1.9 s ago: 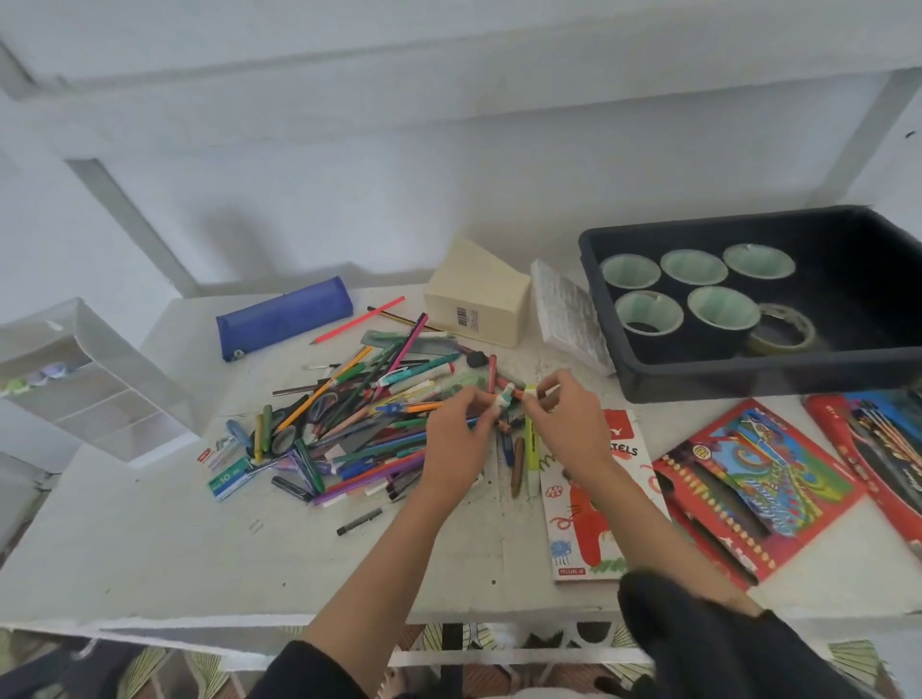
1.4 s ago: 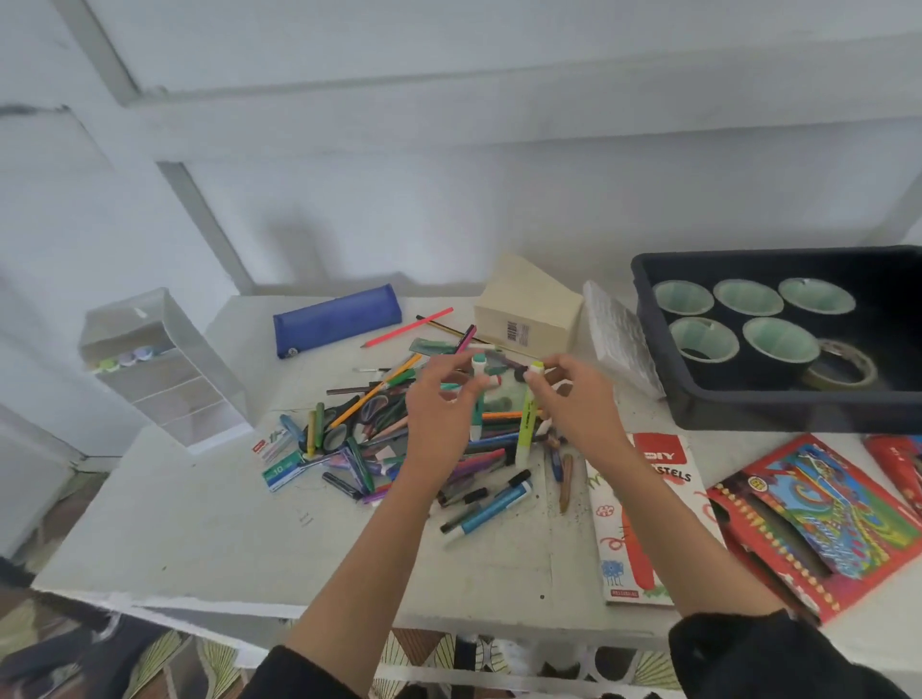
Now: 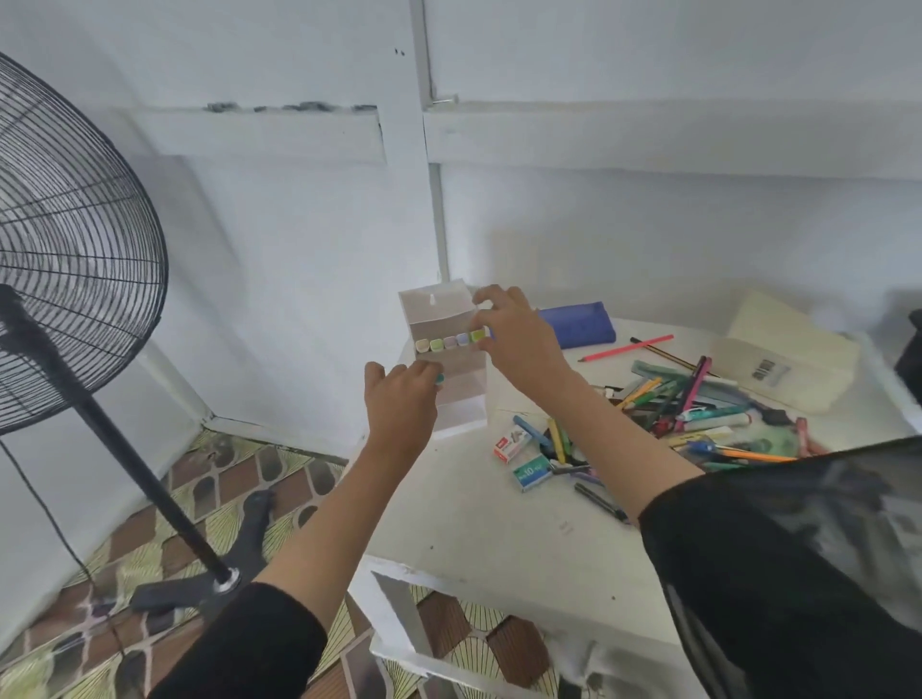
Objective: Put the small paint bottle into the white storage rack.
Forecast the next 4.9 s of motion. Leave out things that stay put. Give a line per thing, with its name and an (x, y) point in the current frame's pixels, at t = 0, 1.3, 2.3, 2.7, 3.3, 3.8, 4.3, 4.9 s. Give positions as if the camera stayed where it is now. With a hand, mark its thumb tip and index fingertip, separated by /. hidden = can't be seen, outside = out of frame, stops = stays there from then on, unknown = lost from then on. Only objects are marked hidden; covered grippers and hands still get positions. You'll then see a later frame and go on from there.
pink marker: hidden hidden hidden hidden (730, 495) (744, 477) (740, 448) (562, 424)
blue marker: (808, 561) (808, 561) (808, 561) (811, 554) (821, 551) (805, 547) (804, 531) (669, 449)
left hand: (412, 408)/(429, 394) (518, 423)/(530, 430) (695, 514)/(697, 516) (697, 552)/(693, 527) (716, 483)/(712, 483) (707, 457)/(719, 450) (696, 461)/(697, 460) (553, 418)/(585, 459)
right hand: (479, 338)/(473, 331) (595, 367)/(575, 336) (812, 556)/(809, 534) (842, 544)/(829, 529) (839, 527)/(826, 509) (814, 511)/(808, 496) (810, 491)/(802, 475) (675, 416)/(665, 404)

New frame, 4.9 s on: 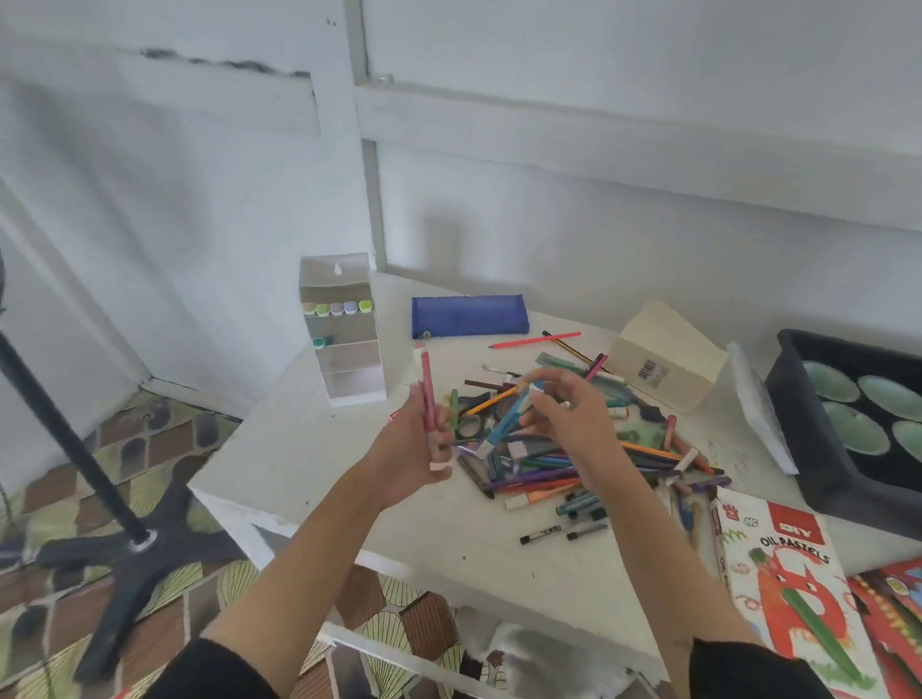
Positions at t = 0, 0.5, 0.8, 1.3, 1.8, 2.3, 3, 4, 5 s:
pink marker: (428, 392) (335, 366) (320, 328) (335, 355) (331, 365) hidden hidden (328, 342) (328, 342)
blue marker: (509, 419) (389, 344) (349, 333) (349, 339) stops
left hand: (426, 388)/(445, 426) (331, 372)/(344, 342) (313, 335)/(324, 329) (330, 359)/(336, 346) (319, 355)/(325, 350) (333, 350)/(333, 318) (304, 366)/(316, 339) (316, 341)/(307, 315) (584, 406)/(589, 405)
right hand: (529, 394)/(522, 382) (403, 349)/(399, 336) (364, 340)/(355, 330) (345, 343)/(340, 331) (343, 344)/(342, 330) (359, 356)/(356, 337) (354, 352)/(354, 339) (341, 340)/(338, 325) (648, 446)/(635, 443)

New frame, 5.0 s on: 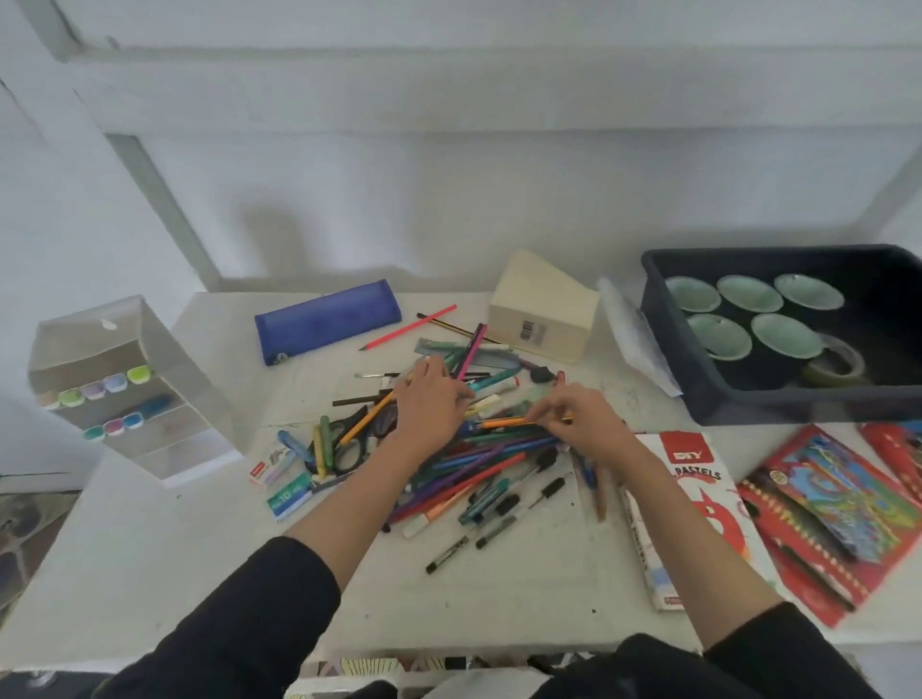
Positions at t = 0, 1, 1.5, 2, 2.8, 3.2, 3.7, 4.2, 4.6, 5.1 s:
yellow marker: hidden (491, 370) (361, 412) (299, 437) (107, 464) (29, 442) hidden hidden hidden hidden
orange marker: (435, 512) (435, 512) (424, 477) (412, 437) (294, 413) (225, 380) (179, 405) (188, 408) hidden hidden
left hand: (468, 392)/(476, 388) (478, 370)/(483, 365) (347, 395)/(348, 385) (283, 413)/(271, 391) (126, 457)/(106, 440) (83, 438)/(61, 419) (145, 440)/(147, 409) (154, 430)/(164, 397) (133, 425)/(162, 394) (143, 425)/(149, 402)
right hand: (539, 419)/(525, 421) (480, 469)/(472, 468) (420, 525)/(401, 518) (419, 408)/(421, 398) (286, 433)/(269, 413) (187, 366)/(189, 368) (146, 415)/(135, 402) (159, 414)/(167, 389) (190, 401)/(183, 394) (248, 442)/(205, 392)

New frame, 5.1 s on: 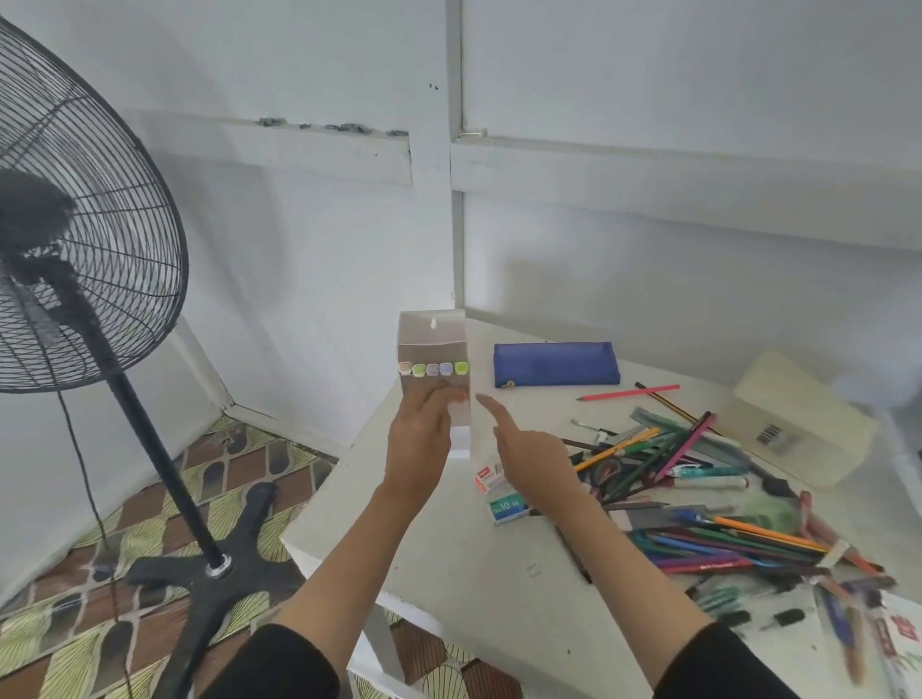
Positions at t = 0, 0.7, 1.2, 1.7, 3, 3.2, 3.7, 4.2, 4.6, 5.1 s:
purple marker: hidden hidden hidden hidden (611, 412) (604, 410) (483, 424) (412, 435) hidden hidden
salmon red marker: hidden hidden hidden hidden (641, 414) (631, 405) (522, 424) (437, 436) (436, 430) hidden
left hand: (443, 406)/(454, 390) (599, 469)/(601, 432) (586, 427)/(607, 430) (610, 444)/(609, 436) (621, 388)/(617, 380) (615, 389)/(615, 378) (489, 427)/(479, 418) (420, 445)/(413, 435) (416, 454)/(414, 434) (409, 431)/(423, 408)
right hand: (498, 447)/(483, 396) (639, 465)/(634, 442) (648, 434)/(619, 416) (637, 443)/(618, 441) (665, 405)/(666, 396) (653, 394)/(658, 384) (542, 400)/(531, 406) (431, 441)/(423, 430) (427, 429)/(420, 418) (435, 421)/(435, 417)

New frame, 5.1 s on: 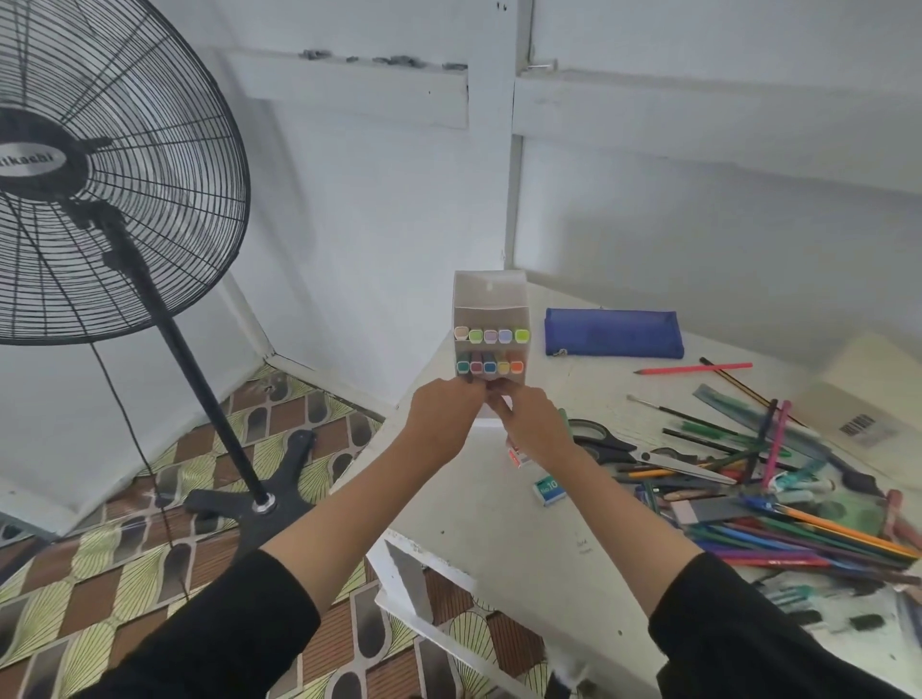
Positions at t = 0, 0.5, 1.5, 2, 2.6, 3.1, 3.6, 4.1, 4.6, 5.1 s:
lavender marker: hidden hidden hidden (649, 500) (626, 445) (532, 398) (497, 398) (496, 394) stops
small red and white box: (516, 454) (516, 454) (516, 454) (516, 454) (516, 454) (516, 454) (516, 454) (516, 454) (516, 454) (500, 466)
left hand: (459, 396)/(474, 373) (458, 393)/(472, 386) (609, 510)/(618, 497) (616, 461)/(641, 464) (593, 437)/(611, 436) (447, 408)/(448, 390) (439, 404)/(456, 385) (441, 404)/(457, 392) (453, 416)/(462, 397) (507, 467)/(537, 436)
right hand: (487, 388)/(485, 383) (482, 392)/(480, 384) (796, 531)/(766, 515) (775, 533)/(744, 518) (660, 442)/(659, 420) (557, 395)/(557, 385) (490, 402)/(479, 379) (493, 388)/(494, 379) (543, 426)/(530, 399) (540, 507)/(551, 481)

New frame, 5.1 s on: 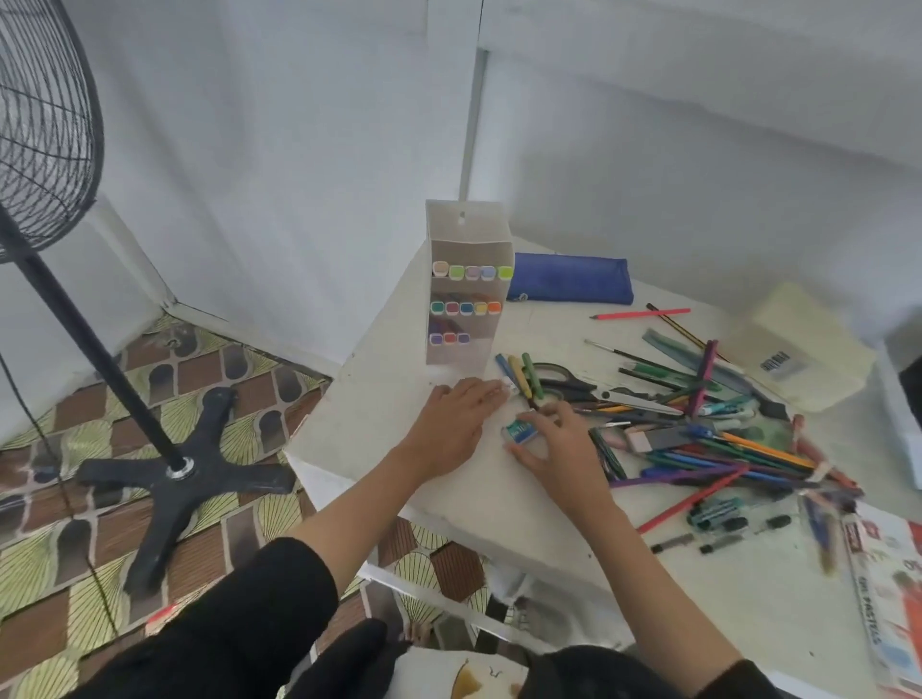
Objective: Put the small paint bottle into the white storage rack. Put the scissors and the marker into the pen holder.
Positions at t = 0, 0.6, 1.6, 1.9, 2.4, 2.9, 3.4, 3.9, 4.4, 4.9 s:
small red and white box: (472, 411) (448, 428) hidden hidden (442, 355) stops
small teal and blue box: (520, 429) (500, 419) (468, 352) stops
cream pen holder: (797, 346) (797, 346) (797, 346) (797, 346) (797, 346) (797, 346) (795, 347) (776, 325) (766, 296) (756, 316)
left hand: (476, 413)/(506, 381) (458, 430)/(451, 408) (430, 381)/(440, 358) (430, 366)/(447, 337) (462, 393)/(482, 375) (677, 396)/(704, 395) (808, 356)/(803, 317) (819, 278)/(790, 263) (768, 280)/(758, 269) (774, 277)/(780, 266)
right hand: (509, 450)/(519, 424) (495, 434)/(494, 406) (490, 389)/(482, 380) (481, 369)/(465, 347) (553, 388)/(539, 378) (798, 423)/(774, 410) (885, 360)/(866, 347) (818, 314)/(836, 314) (836, 305)/(831, 298) (806, 345)/(803, 328)

